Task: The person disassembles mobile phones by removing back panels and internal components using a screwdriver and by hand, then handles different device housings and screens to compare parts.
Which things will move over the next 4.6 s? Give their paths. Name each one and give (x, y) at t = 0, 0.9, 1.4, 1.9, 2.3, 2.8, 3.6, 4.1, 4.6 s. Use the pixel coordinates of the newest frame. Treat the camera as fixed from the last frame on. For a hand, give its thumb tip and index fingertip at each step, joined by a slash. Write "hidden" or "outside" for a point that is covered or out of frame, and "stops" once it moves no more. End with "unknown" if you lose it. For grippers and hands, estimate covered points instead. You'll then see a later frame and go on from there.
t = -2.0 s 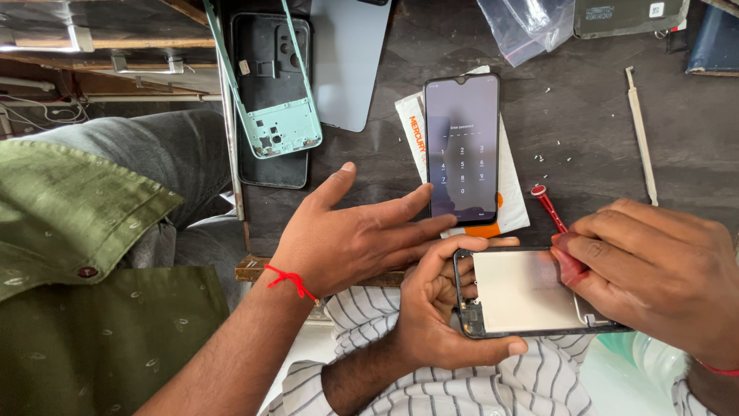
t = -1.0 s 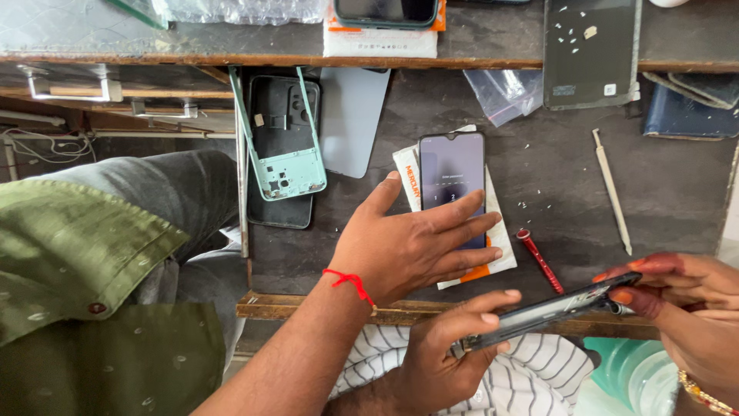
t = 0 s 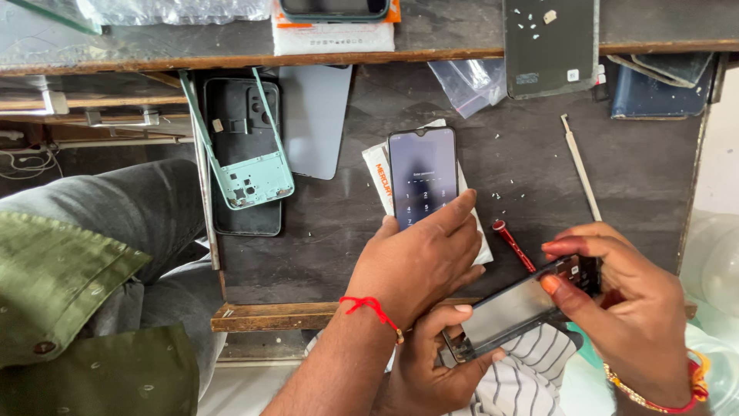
phone chassis with silver plate: (522, 309) (527, 316) (534, 311) (534, 310) (533, 311) (532, 311) (530, 310) (535, 305) (442, 199)
left hand: (491, 343)/(477, 332) (501, 351)/(479, 333) (494, 345)/(479, 337) (488, 345)/(480, 342) (485, 343)/(478, 339) (485, 344)/(479, 340) (488, 344)/(476, 341) (503, 360)/(488, 321) (372, 235)/(424, 216)
right hand: (551, 284)/(554, 251) (573, 299)/(570, 270) (559, 302)/(567, 271) (556, 307)/(569, 276) (551, 303)/(565, 277) (547, 314)/(561, 288) (540, 307)/(558, 312) (562, 296)/(560, 280) (614, 280)/(597, 261)

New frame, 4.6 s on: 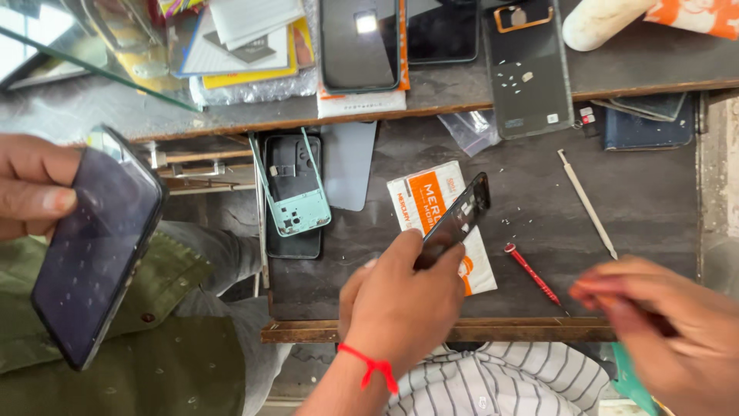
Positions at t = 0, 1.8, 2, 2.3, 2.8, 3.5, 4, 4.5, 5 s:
phone chassis with silver plate: (448, 229) (497, 250) (490, 243) (485, 238) (487, 241) (472, 258) stops
metal pry tool: (587, 203) (617, 224) (664, 276) (639, 294) (618, 245) (605, 239) (599, 237) (592, 237) (581, 251)
left hand: (387, 260)/(434, 244) (420, 268)/(461, 257) (465, 297)/(475, 264) (458, 293)/(473, 260) (435, 268)/(437, 272) (429, 298)/(422, 265) (436, 300)/(436, 274) stops
right hand: (608, 300)/(589, 281) (620, 276)/(617, 256) (648, 292)/(646, 271) (583, 277)/(598, 273) (552, 241)/(568, 234) (554, 240)/(565, 238) (551, 238)/(565, 236) (546, 238)/(561, 229) (533, 252)/(549, 247)

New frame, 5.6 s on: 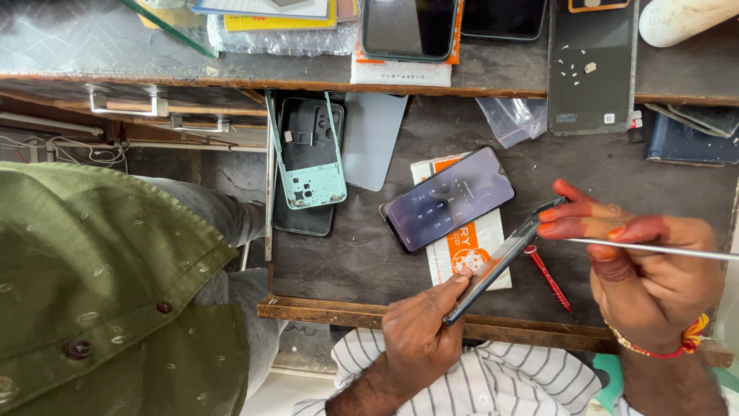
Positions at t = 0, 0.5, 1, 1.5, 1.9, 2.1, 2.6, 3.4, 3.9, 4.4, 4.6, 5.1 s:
phone chassis with silver plate: (502, 260) (529, 277) (483, 234) (464, 211) (393, 219) (384, 225) (393, 212) (415, 187) (383, 217) (376, 239) stops
metal pry tool: (661, 248) (695, 227) outside (629, 217) (621, 212) (645, 222) stops
red screwdriver: (550, 280) (550, 280) (550, 280) (550, 280) (550, 280) (550, 280) (570, 254) (666, 218) (675, 267) hidden hidden hidden
black Oppo back panel: (592, 55) (592, 55) (592, 55) (592, 55) (592, 55) (592, 55) (592, 55) (592, 55) (592, 55) (611, 244) (616, 253) (630, 255)
left hand: (452, 298)/(459, 271) (452, 305)/(476, 278) (449, 272)/(448, 250) (421, 260)/(412, 235) (366, 278)/(351, 256) (361, 281)/(347, 259) (365, 273)/(354, 244) (655, 171)/(634, 137) (572, 126)/(583, 123) (551, 275)/(558, 277) (560, 286)/(566, 289) (561, 288)/(561, 297)
right hand: (604, 246)/(624, 231) (649, 239)/(660, 236) (706, 232)/(716, 224) (636, 249)/(638, 239) (632, 254)/(643, 235) (626, 260)/(640, 248) (558, 258)/(569, 248) (615, 235)/(628, 232) (670, 257)/(679, 244) (635, 218)/(617, 197) (627, 220)/(620, 196) (631, 219)/(642, 195)

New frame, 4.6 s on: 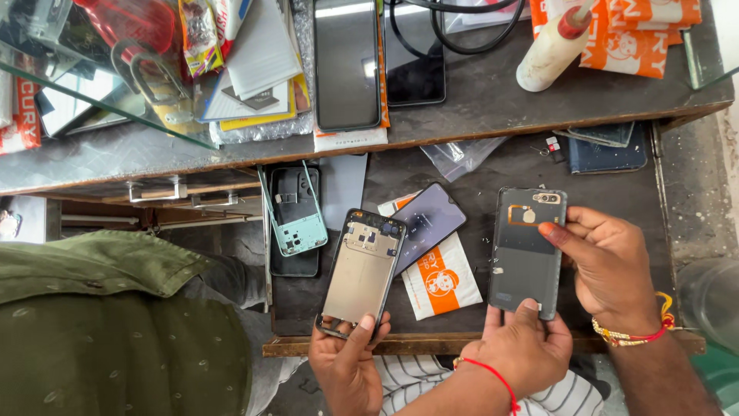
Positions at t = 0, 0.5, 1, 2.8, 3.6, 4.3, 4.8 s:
phone chassis with silver plate: (361, 277) (362, 274) (364, 271) (387, 231) (361, 218) (363, 244) (344, 245)
black Oppo back panel: (528, 252) (530, 249) (502, 247) (361, 288) stops
left hand: (525, 300)/(532, 302) (523, 300)/(526, 310) (507, 300)/(502, 309) (312, 305)/(334, 312) (263, 301)/(294, 277) (317, 364)/(332, 337) (316, 347)/(330, 324)
right hand: (548, 229)/(542, 211) (550, 227)/(556, 207) (506, 222)/(529, 188) (520, 318)/(508, 284) (499, 310)/(480, 254) (500, 303)/(478, 252) (484, 266)/(475, 204)

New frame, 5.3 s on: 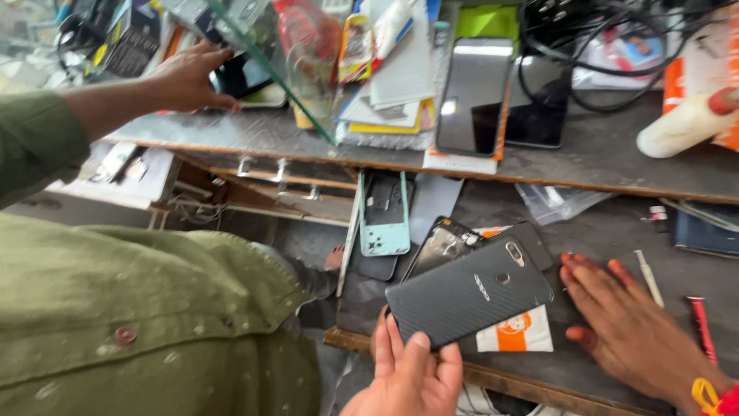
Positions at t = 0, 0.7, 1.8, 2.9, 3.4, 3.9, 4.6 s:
phone chassis with silver plate: (439, 252) (445, 288) (460, 278) (495, 298) stops
black Oppo back panel: (470, 294) (546, 319) (648, 336) (508, 323) (517, 341) (495, 359) (534, 252)
smartphone with light blue edge: (536, 101) (536, 101) (536, 101) (536, 101) (560, 91) (579, 118) (642, 341)
left hand: (406, 339)/(432, 326) (441, 329)/(427, 321) (450, 319)/(423, 272) (477, 281)/(502, 264) (459, 275)/(527, 275) (442, 278)/(519, 283) (471, 177)/(557, 184)
right hand: (565, 331)/(566, 269) (669, 329)/(632, 308) (653, 333)/(650, 303) (558, 166)/(578, 185) (524, 101)/(593, 89) (578, 107)/(585, 105) (679, 302)/(590, 280)

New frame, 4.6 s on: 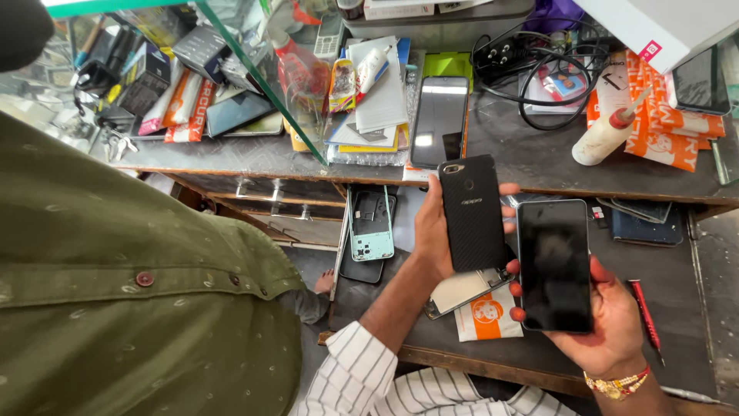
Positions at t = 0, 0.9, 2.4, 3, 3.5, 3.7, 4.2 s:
black Oppo back panel: (472, 214) (472, 196) (464, 195) (453, 182) stops
smartphone with light blue edge: (554, 265) (531, 239) (523, 198) (523, 233) (486, 283) (480, 292) (473, 303)
left hand: (426, 176)/(493, 175) (431, 159)/(510, 170) (423, 158)/(497, 171) (406, 151)/(469, 143) stops
right hand: (596, 258)/(530, 252) (537, 295)/(514, 239) (536, 275)/(508, 210) (551, 291)/(516, 230) (519, 325)/(481, 270) (514, 337)/(478, 272) (520, 341)/(475, 278)

